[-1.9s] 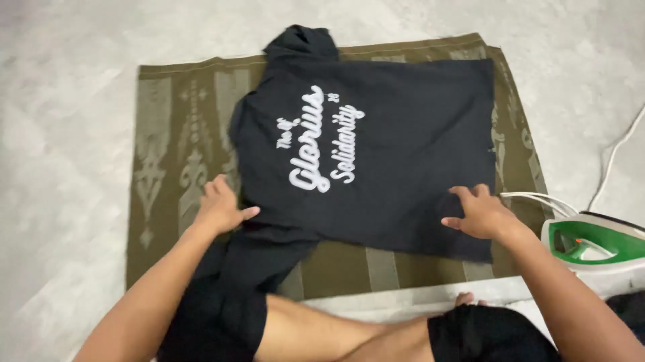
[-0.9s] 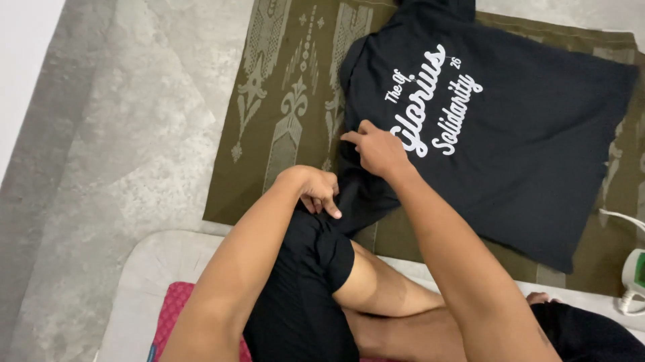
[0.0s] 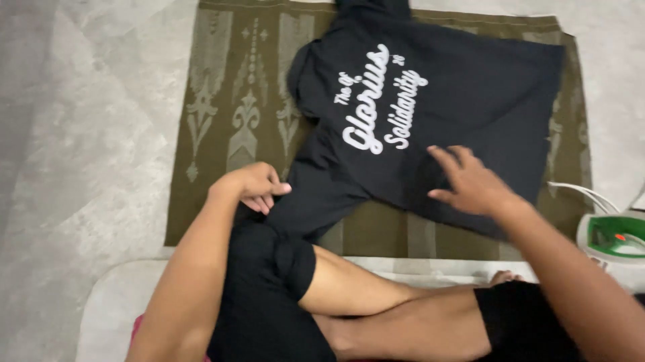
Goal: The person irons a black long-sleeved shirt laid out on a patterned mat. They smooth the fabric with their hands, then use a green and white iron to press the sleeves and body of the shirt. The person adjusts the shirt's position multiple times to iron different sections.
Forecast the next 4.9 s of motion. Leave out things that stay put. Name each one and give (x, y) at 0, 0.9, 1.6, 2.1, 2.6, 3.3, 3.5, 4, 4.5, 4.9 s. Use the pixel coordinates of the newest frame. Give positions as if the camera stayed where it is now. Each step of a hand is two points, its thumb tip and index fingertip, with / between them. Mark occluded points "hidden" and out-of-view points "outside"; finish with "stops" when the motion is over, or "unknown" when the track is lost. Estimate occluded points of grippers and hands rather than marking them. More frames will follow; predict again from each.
black long-sleeved shirt with white lettering: (411, 133) (414, 131) (426, 95) (425, 98) (439, 72) (432, 81) (426, 83) (427, 88) stops
left hand: (290, 188)/(279, 190) (323, 92)/(304, 82) (326, 47)/(302, 31) (332, 78)/(323, 74) (343, 33)/(337, 24) (323, 157)/(296, 138) (313, 163)/(300, 155) (317, 148)/(314, 139) (331, 183)/(325, 166) (334, 189)/(320, 161)
right hand: (432, 192)/(434, 147) (530, 131)/(554, 129) (582, 96)/(577, 93) (536, 132)/(550, 136) (566, 108)/(575, 110) (386, 190)/(390, 185) (347, 192)/(357, 178) (352, 189)/(350, 193) (375, 211)/(383, 174) (405, 232)/(409, 216)

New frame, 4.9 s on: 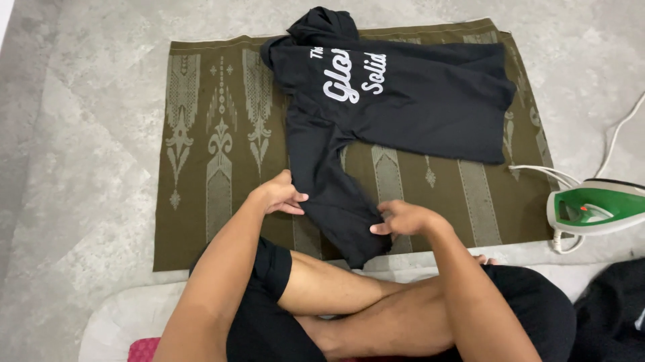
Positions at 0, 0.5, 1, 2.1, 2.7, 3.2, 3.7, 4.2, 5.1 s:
left hand: (306, 198)/(293, 174) (303, 189)/(284, 169) (297, 135)/(277, 120) (289, 87)/(271, 83) (314, 183)/(282, 166) (315, 208)/(296, 190) (326, 220)/(317, 220) (329, 230)/(322, 225) (323, 241)/(307, 239)
right hand: (373, 228)/(379, 214) (373, 212)/(383, 211) (399, 170)/(411, 163) (484, 119)/(506, 104) (362, 216)/(374, 210) (356, 225)/(366, 216) (357, 234)/(364, 215) (345, 239)/(362, 212) (348, 233)/(348, 219)

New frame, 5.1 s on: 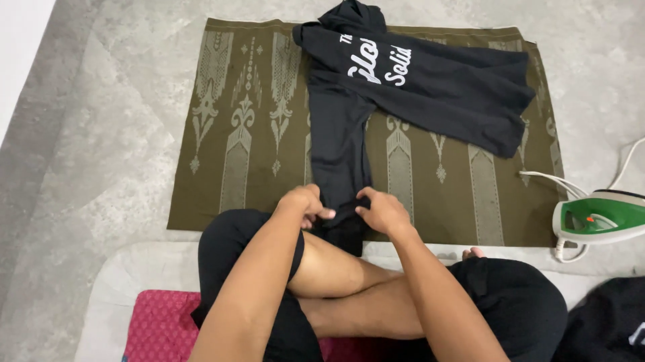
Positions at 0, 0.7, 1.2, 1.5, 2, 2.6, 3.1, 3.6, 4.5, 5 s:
left hand: (333, 216)/(318, 215) (320, 169)/(306, 164) (324, 159)/(309, 157) (320, 159)/(312, 156) (316, 158)/(310, 153) (326, 144)/(309, 135) (367, 139)/(363, 113) (359, 141)/(354, 111) (338, 123)/(337, 102) (311, 106)/(302, 99)
right hand: (359, 209)/(360, 198) (366, 179)/(375, 173) (370, 173)/(380, 170) (379, 173)/(380, 170) (384, 169)/(382, 170) (378, 158)/(384, 152) (350, 187)/(368, 163) (333, 204)/(337, 170) (335, 190)/(345, 161) (335, 190)/(346, 161)

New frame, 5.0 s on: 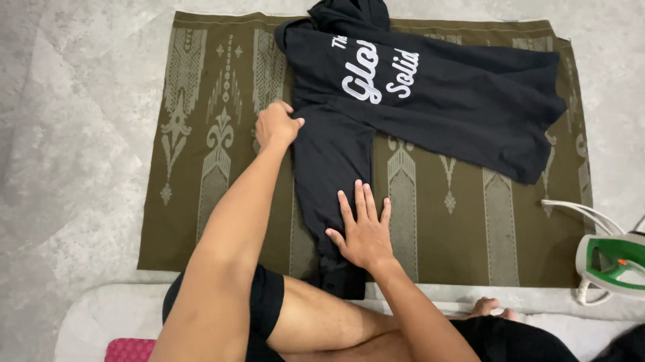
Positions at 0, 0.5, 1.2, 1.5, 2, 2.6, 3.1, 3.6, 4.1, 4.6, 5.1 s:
green and white iron: (616, 264) (616, 264) (616, 264) (616, 264) (616, 264) (616, 264) (616, 264) (616, 264) (616, 264) outside (471, 188)
left hand: (301, 122)/(289, 112) (349, 165)/(342, 128) (364, 166)/(366, 136) (351, 183)/(345, 144) (349, 181)/(343, 143) (367, 219)/(361, 174) (339, 188)/(324, 153) (365, 216)/(352, 171) (467, 247)/(474, 235) (598, 295)/(611, 267) (377, 200)/(379, 202)
right hand: (327, 230)/(341, 193) (327, 231)/(341, 195) (326, 236)/(338, 195) (324, 258)/(337, 199) (356, 262)/(383, 240) (357, 299)/(385, 240) (335, 259)/(346, 223) (456, 240)/(473, 207) (612, 303)/outside (638, 272)/(638, 282) (477, 194)/(488, 201)

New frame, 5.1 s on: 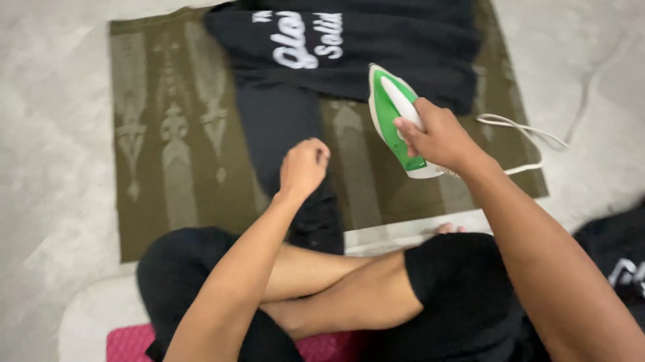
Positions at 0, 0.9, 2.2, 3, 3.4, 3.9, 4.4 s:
green and white iron: (401, 123) (300, 141) (309, 140) (327, 132) (279, 112) (285, 118) (302, 152)
left hand: (323, 154)/(326, 155) (247, 178)/(222, 152) (289, 219)/(295, 206) (320, 241)/(314, 221) (315, 239)/(310, 228) (316, 243)/(318, 221) (320, 244)/(314, 227)
right hand: (400, 122)/(412, 128) (264, 117)/(287, 121) (270, 116)/(293, 119) (287, 107)/(311, 112) (238, 85)/(261, 91) (239, 93)/(264, 95) (256, 138)/(280, 136)

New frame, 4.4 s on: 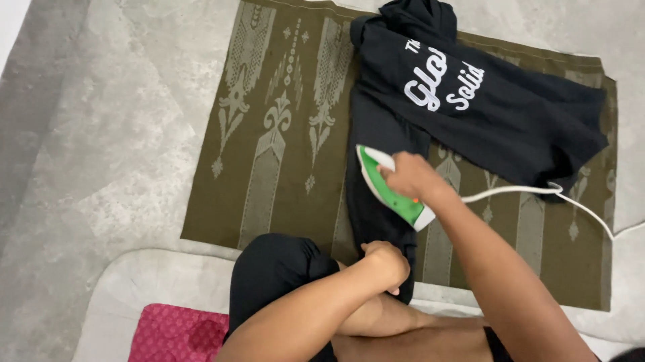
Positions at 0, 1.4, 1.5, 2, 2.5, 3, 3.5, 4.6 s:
green and white iron: (394, 187) (394, 204) (386, 205) (420, 203) (389, 174) (383, 164) (404, 187) (396, 202)
right hand: (378, 168)/(393, 170) (378, 208)/(389, 204) (369, 209)/(381, 202) (408, 202)/(416, 198) (379, 158)/(390, 158) (369, 143)/(386, 148) (392, 166)/(408, 171) (378, 197)/(391, 192)

